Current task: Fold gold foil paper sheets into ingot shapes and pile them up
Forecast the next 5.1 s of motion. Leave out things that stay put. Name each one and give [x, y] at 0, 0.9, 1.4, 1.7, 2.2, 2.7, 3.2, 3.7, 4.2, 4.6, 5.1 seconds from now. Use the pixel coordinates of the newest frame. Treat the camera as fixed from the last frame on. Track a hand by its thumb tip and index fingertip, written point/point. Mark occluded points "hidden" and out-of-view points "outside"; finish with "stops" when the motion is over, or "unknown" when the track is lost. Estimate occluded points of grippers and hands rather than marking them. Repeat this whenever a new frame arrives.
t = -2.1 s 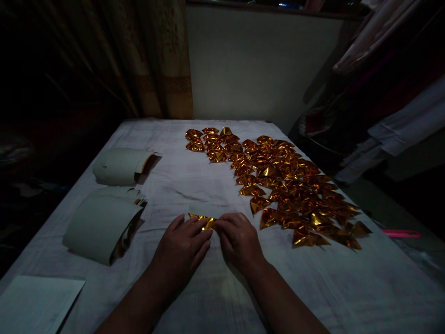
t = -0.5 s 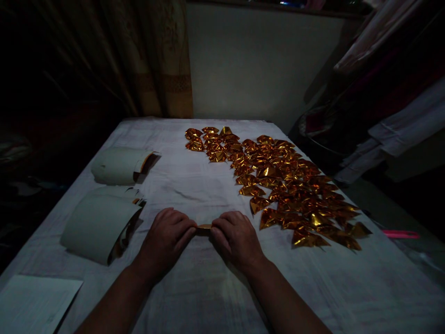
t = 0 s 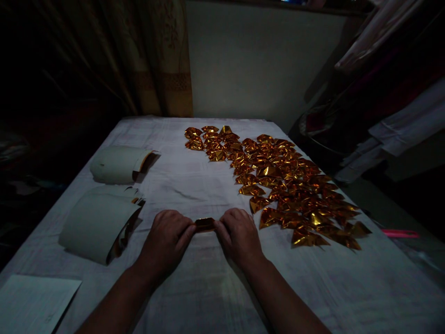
left hand: [195, 226]/[192, 233] [193, 225]/[192, 225] [193, 225]/[189, 228] [192, 226]/[194, 225] [201, 253]/[206, 225] [190, 245]/[192, 233] [196, 230]/[195, 225] [190, 226]/[194, 228] [193, 233]/[199, 218] [197, 230]/[197, 209] [198, 232]/[201, 220]
right hand: [216, 221]/[220, 228] [219, 219]/[221, 223] [196, 247]/[196, 220] [203, 245]/[209, 215] [202, 248]/[210, 214] [202, 247]/[210, 214] [203, 249]/[210, 213] [229, 232]/[213, 209] [223, 226]/[213, 222] [211, 231]/[210, 234] [211, 233]/[207, 234]

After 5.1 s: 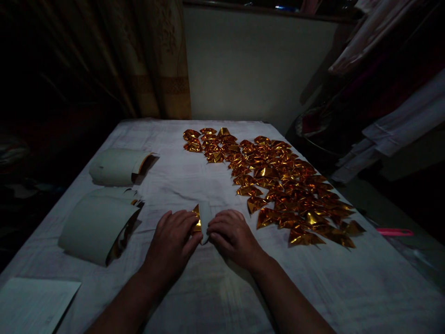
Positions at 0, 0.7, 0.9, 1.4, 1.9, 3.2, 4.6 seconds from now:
left hand: [197, 233]/[199, 221] [198, 237]/[200, 220] [199, 237]/[201, 221] [201, 237]/[201, 222] [199, 237]/[200, 221] [191, 241]/[201, 223] [189, 231]/[195, 230]
right hand: [210, 234]/[206, 235] [208, 229]/[208, 232] [207, 229]/[207, 231] [206, 229]/[207, 232] [205, 231]/[207, 232] [224, 219]/[213, 205] [207, 237]/[204, 238]

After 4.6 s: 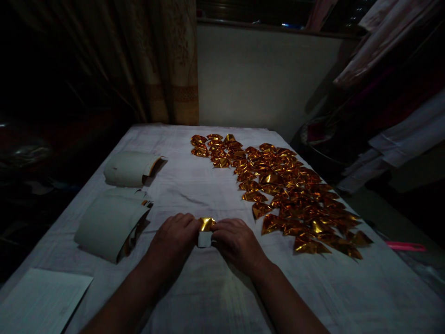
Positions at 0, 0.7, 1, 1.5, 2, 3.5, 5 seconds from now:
left hand: [195, 233]/[201, 233] [206, 250]/[214, 248] [201, 260]/[213, 254] [202, 271]/[219, 244] [204, 272]/[218, 246] [195, 240]/[199, 238] [194, 242]/[203, 231]
right hand: [213, 240]/[210, 240] [221, 238]/[217, 237] [220, 234]/[218, 236] [220, 233]/[220, 236] [221, 235]/[220, 231] [217, 245]/[213, 234] [215, 238]/[209, 229]

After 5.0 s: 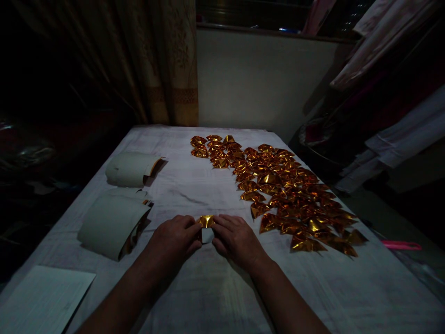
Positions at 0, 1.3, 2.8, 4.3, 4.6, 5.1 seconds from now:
gold foil paper ingot: [207, 227] [210, 223] [206, 222] [209, 234] [210, 239] [210, 239]
left hand: [194, 241]/[203, 230] [198, 227]/[198, 229] [193, 227]/[201, 218] [195, 244]/[198, 238] [198, 244]/[197, 245] [199, 241]/[197, 243]
right hand: [214, 237]/[208, 227] [222, 223]/[224, 228] [210, 235]/[214, 213] [217, 246]/[217, 225] [220, 252]/[216, 235] [225, 244]/[216, 237]

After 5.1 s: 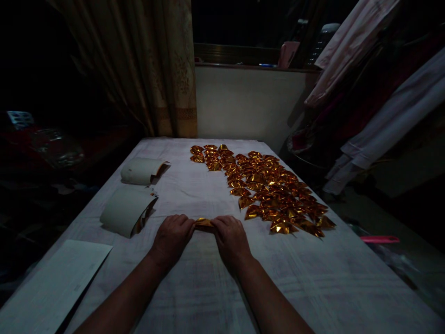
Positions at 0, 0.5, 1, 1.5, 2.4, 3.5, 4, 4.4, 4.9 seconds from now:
gold foil paper ingot: [203, 224] [200, 222] [198, 220] [198, 222] [199, 222] [201, 218] [202, 213] stops
left hand: [194, 224]/[193, 228] [190, 218]/[189, 226] [190, 217]/[187, 220] [199, 226]/[193, 207] [190, 225]/[186, 206] [193, 215]/[193, 215] [194, 215]/[195, 212] [192, 213]/[195, 210] [191, 212]/[193, 210]
right hand: [215, 227]/[208, 223] [213, 218]/[212, 220] [193, 241]/[192, 220] [200, 236]/[203, 216] [207, 222]/[207, 211] [211, 218]/[207, 220] [212, 216]/[206, 213] [215, 215]/[209, 212] [214, 215]/[212, 219]

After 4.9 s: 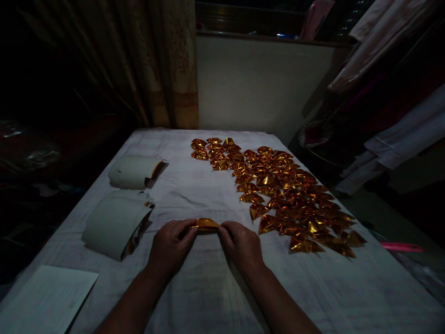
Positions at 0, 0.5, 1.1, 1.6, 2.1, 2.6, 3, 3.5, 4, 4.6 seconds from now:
gold foil paper ingot: [207, 225] [206, 226] [206, 228] [205, 228] [205, 228] [204, 229] [204, 230] [201, 220] [198, 163] [200, 163]
left hand: [195, 227]/[197, 222] [195, 226]/[197, 224] [193, 224]/[195, 223] [193, 224]/[195, 224] [193, 224]/[193, 225] [192, 225]/[192, 233] [193, 225]/[194, 233] [187, 219]/[190, 223] [171, 211]/[180, 218] [174, 212]/[181, 220]
right hand: [222, 228]/[219, 231] [221, 230]/[220, 233] [221, 227]/[219, 232] [220, 229]/[218, 235] [220, 229]/[216, 235] [217, 231]/[215, 237] [219, 228]/[216, 234] [217, 219]/[215, 224] [209, 163]/[211, 165] [211, 161]/[212, 164]

